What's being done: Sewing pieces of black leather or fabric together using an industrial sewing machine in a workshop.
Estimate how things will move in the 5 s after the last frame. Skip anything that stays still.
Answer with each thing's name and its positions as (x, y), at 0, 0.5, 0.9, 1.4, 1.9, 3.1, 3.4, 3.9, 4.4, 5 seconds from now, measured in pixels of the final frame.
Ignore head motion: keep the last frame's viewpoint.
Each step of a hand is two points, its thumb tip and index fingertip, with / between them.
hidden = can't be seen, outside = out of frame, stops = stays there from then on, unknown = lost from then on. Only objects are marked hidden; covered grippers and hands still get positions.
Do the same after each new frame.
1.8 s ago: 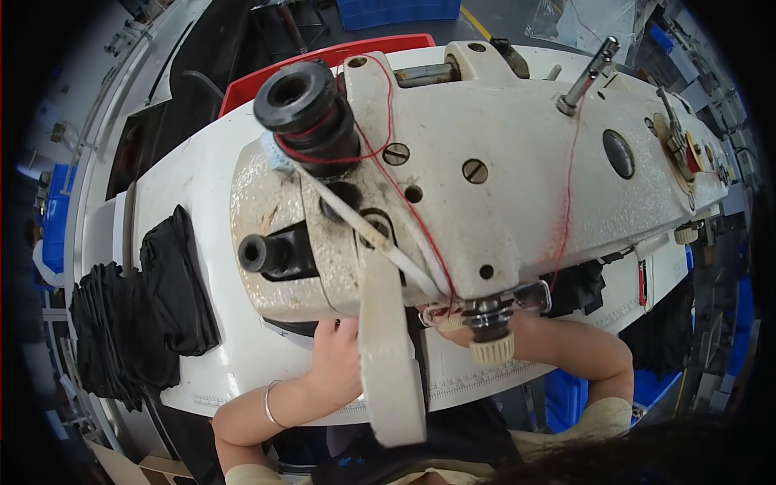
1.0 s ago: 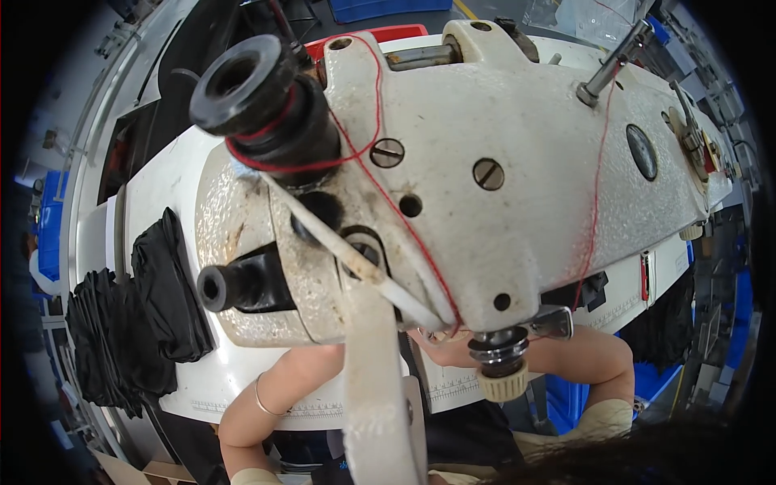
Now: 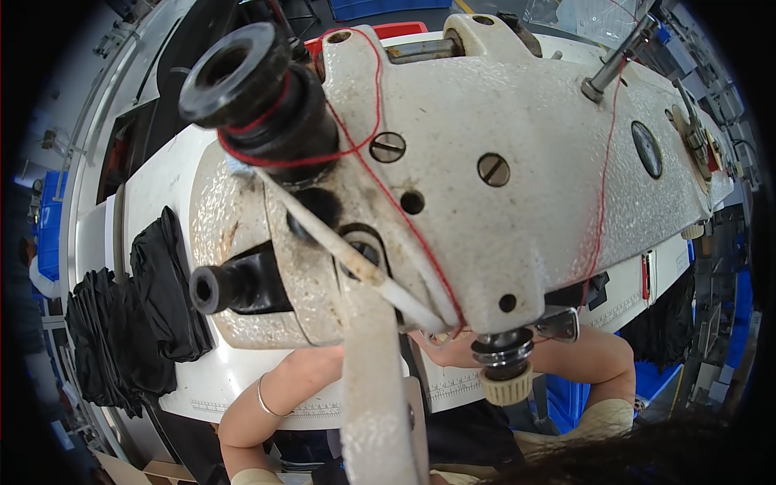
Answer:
black fabric piece with label: hidden hidden hidden hidden hidden (277, 331) (295, 347) (293, 346) (298, 311) (303, 296)
left hand: (368, 316)/(379, 298) (366, 321)/(384, 296) (378, 336)/(395, 310) (365, 319)/(382, 294) (366, 312)/(378, 293) (364, 333)/(365, 310) (379, 350)/(392, 325) (387, 344)/(389, 324) (355, 389)/(355, 381) (316, 299)/(296, 305)
right hand: (429, 341)/(428, 330) (432, 344)/(429, 333) (433, 340)/(432, 330) (421, 333)/(401, 322) (423, 321)/(411, 313) (434, 333)/(426, 321) (438, 356)/(420, 334) (434, 352)/(423, 333) (435, 404)/(411, 406) (418, 456)/(390, 395)

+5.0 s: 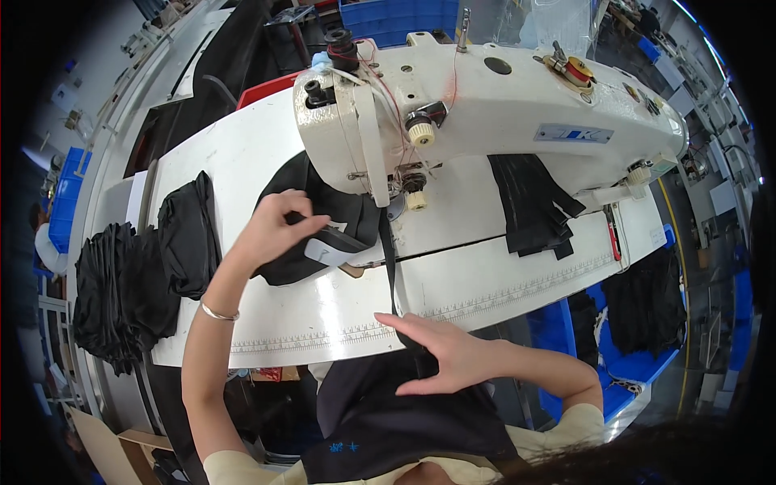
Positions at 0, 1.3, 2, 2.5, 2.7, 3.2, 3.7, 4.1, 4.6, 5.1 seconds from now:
black fabric piece with label: (315, 230) (301, 204) (338, 275) (343, 276) (344, 277) (344, 279) (322, 294) hidden hidden hidden
black fabric strip: (389, 264) (398, 276) (400, 297) (402, 294) (402, 295) (402, 294) (423, 310) (441, 324) (439, 319) (432, 302)
left hand: (326, 234)/(309, 238) (270, 201)/(279, 197) (371, 355)/(387, 332) (380, 357)/(394, 331) (380, 357)/(394, 331) (381, 357)/(397, 330) (373, 320)/(386, 297) (365, 279)/(380, 259) (387, 270)/(397, 250) (376, 276)/(384, 256)
right hand: (402, 391)/(378, 316) (430, 359)/(418, 339) (429, 366)/(417, 347) (428, 370)/(415, 349) (428, 371)/(416, 350) (428, 371)/(417, 349) (423, 324)/(408, 299) (422, 283)/(419, 279) (426, 282)/(426, 276) (419, 234)/(424, 244)

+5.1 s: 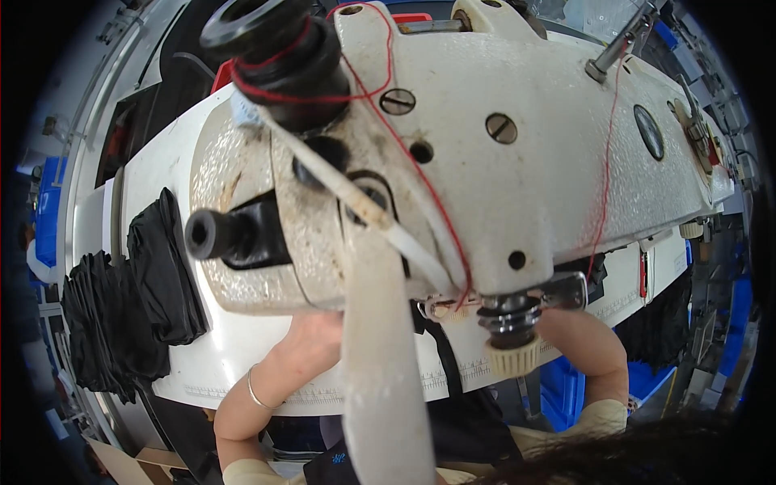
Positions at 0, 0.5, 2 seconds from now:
black fabric strip: (446, 356) (454, 354) (396, 364)
left hand: (380, 315)/(388, 290) (356, 287)/(370, 270) (351, 313)/(348, 282)
right hand: (434, 272)/(439, 278) (432, 294)/(428, 283) (384, 342)/(367, 328)

